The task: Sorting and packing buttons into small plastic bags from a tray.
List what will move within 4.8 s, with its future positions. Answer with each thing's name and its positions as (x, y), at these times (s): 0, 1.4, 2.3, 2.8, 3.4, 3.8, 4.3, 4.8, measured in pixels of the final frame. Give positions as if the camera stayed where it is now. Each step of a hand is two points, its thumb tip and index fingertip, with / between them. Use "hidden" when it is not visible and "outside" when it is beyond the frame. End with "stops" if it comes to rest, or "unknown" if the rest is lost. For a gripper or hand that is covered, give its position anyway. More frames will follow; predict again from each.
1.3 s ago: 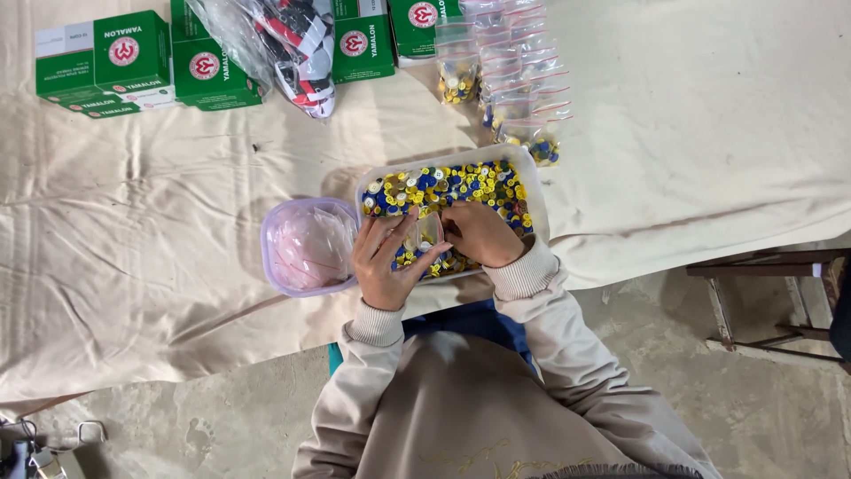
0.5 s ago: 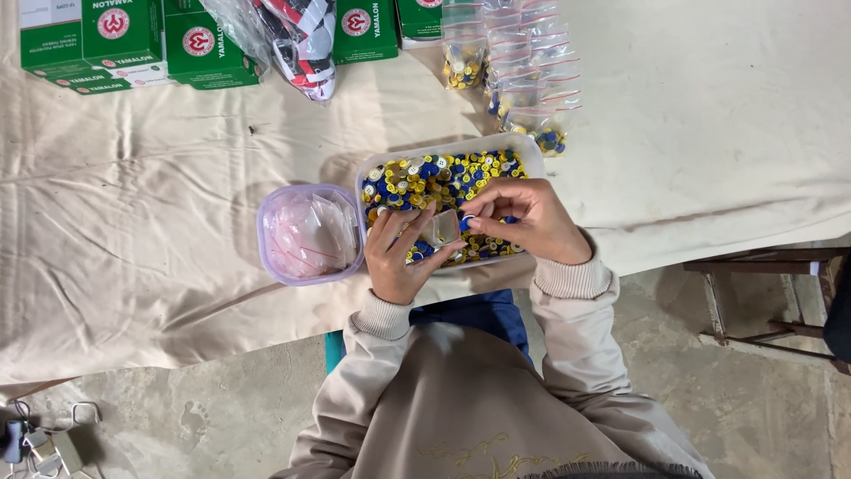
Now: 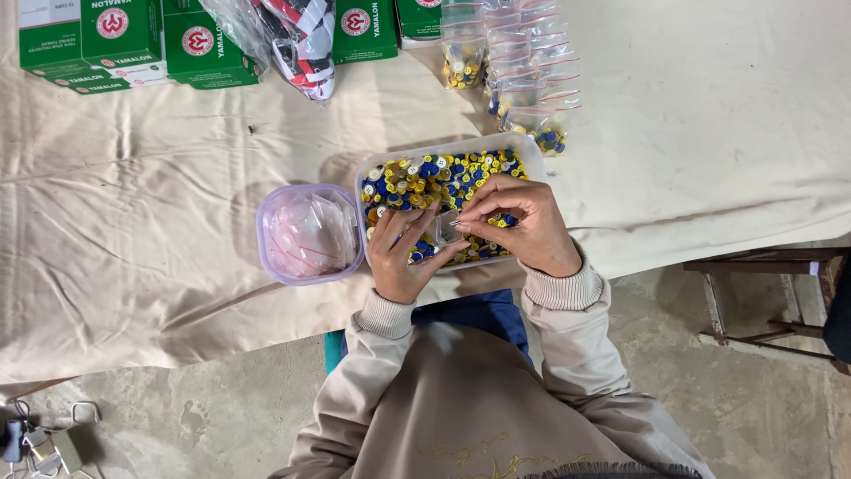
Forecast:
blue button: (456, 224) (434, 229) hidden hidden hidden hidden hidden hidden
yellow button: hidden hidden hidden hidden hidden (471, 206) (448, 217) (445, 217)
right hand: (459, 225)/(459, 216) (465, 228)/(463, 226) (454, 223)/(450, 203) (483, 214)/(483, 195) (479, 211)/(483, 210) (468, 211)/(469, 201) (447, 220)/(445, 209) (442, 221)/(450, 211)

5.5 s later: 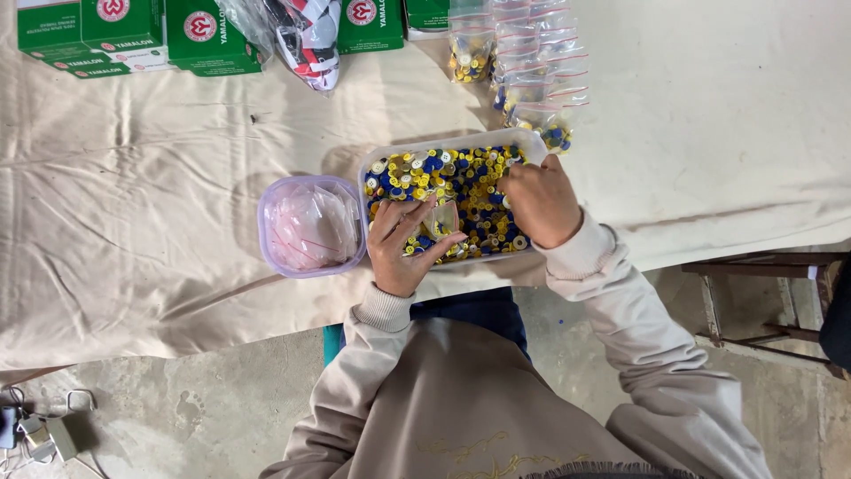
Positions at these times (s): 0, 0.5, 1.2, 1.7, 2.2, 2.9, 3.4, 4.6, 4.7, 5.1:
white button: hidden hidden (452, 212) (452, 206) (441, 231) (439, 229) (439, 228) hidden hidden hidden
right hand: (514, 198)/(502, 191) (498, 211)/(499, 207) (457, 220)/(457, 205) (461, 214)/(454, 204) (460, 212)/(454, 186) (454, 245)/(462, 237) (460, 233)/(464, 232) (456, 226)/(461, 221) (460, 225)/(464, 220) (454, 224)/(455, 215)

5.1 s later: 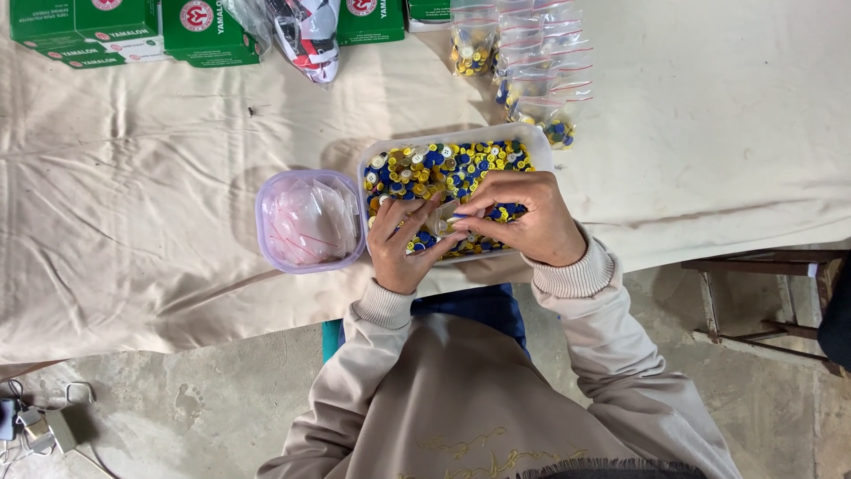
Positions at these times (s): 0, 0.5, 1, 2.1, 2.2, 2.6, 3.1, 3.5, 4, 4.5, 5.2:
right hand: (455, 220)/(457, 211) (450, 219)/(458, 205) (471, 234)/(481, 223) (464, 221)/(460, 207) (462, 221)/(459, 209) (461, 218)/(461, 207) (463, 207)/(466, 194) (497, 220)/(493, 205) (484, 218)/(484, 216) (467, 204)/(468, 193) (458, 217)/(457, 208)

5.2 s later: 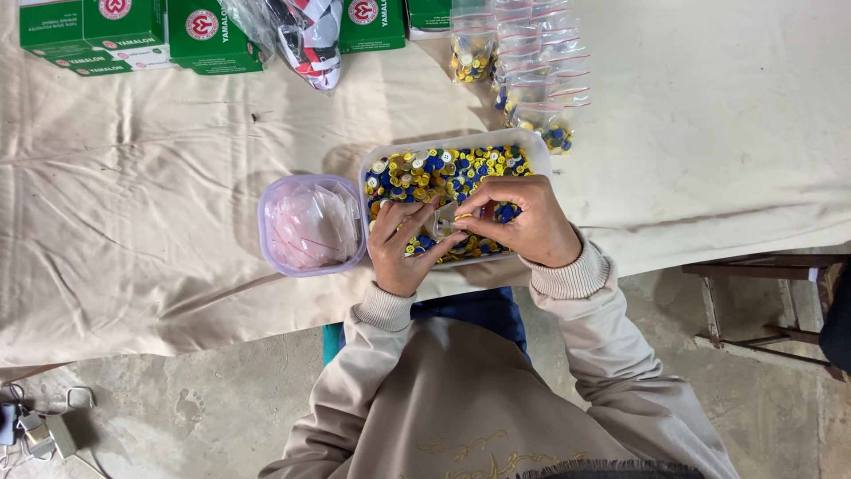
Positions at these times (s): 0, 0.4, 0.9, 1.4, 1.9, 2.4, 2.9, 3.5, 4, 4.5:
yellow button: hidden hidden hidden hidden hidden hidden hidden (481, 207) (457, 212) (452, 212)
right hand: (456, 219)/(455, 210) (452, 219)/(450, 195) (458, 224)/(451, 207) (470, 211)/(469, 203) (457, 218)/(447, 185) (457, 203)/(453, 186) (466, 228)/(456, 217) (477, 214)/(475, 204) (458, 220)/(450, 206) (452, 220)/(447, 207)

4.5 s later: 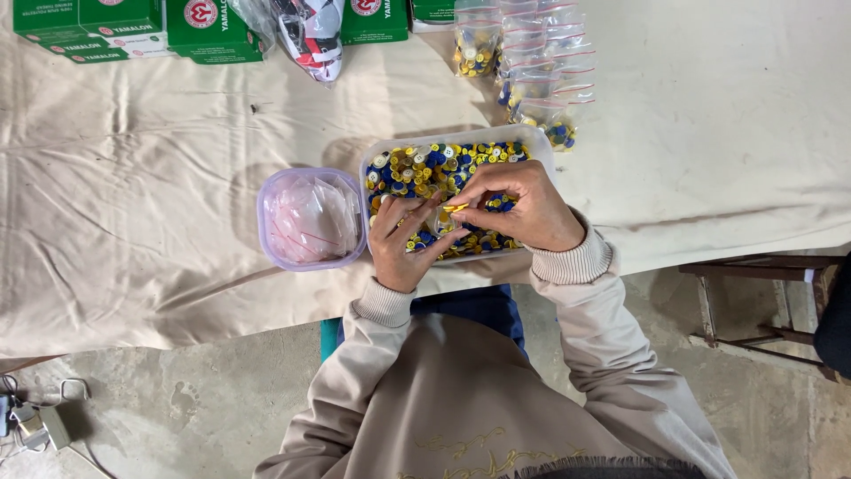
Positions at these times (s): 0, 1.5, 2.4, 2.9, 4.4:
blue button: hidden hidden (480, 198) (464, 205) hidden
right hand: (455, 216)/(450, 202) (465, 229)/(459, 210) (482, 204)/(482, 191) (464, 209)/(465, 196) (480, 200)/(476, 190)

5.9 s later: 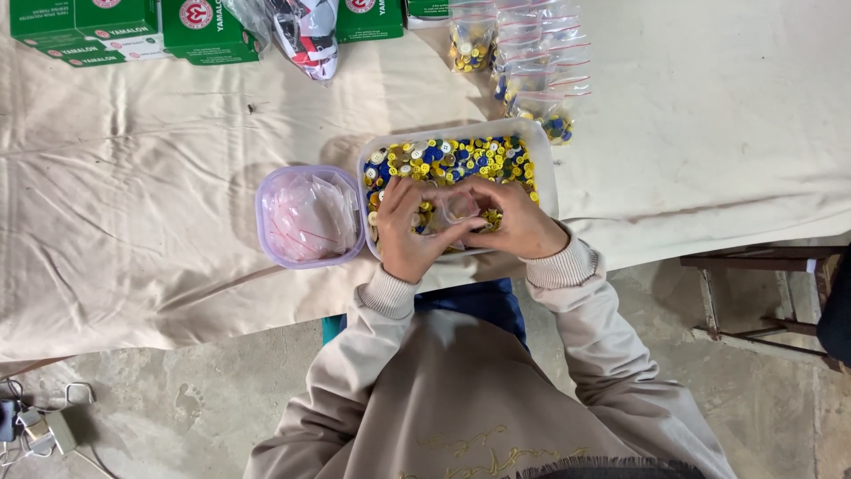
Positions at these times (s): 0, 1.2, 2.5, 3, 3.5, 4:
small clear zip bag with buttons: (459, 210) (477, 201) (475, 43) stops
empty clear zip bag: hidden hidden (326, 215) (326, 215) (331, 212) (425, 217)
left hand: (480, 208)/(447, 182) (476, 191)/(487, 193) (318, 211)/(314, 196) (337, 214)/(331, 178) (325, 203)/(318, 205) (405, 198)/(394, 186)
right hand: (453, 240)/(443, 193) (475, 185)/(476, 171) (487, 46)/(483, 40) (477, 52)/(479, 26) (523, 70)/(532, 55) (450, 214)/(442, 207)

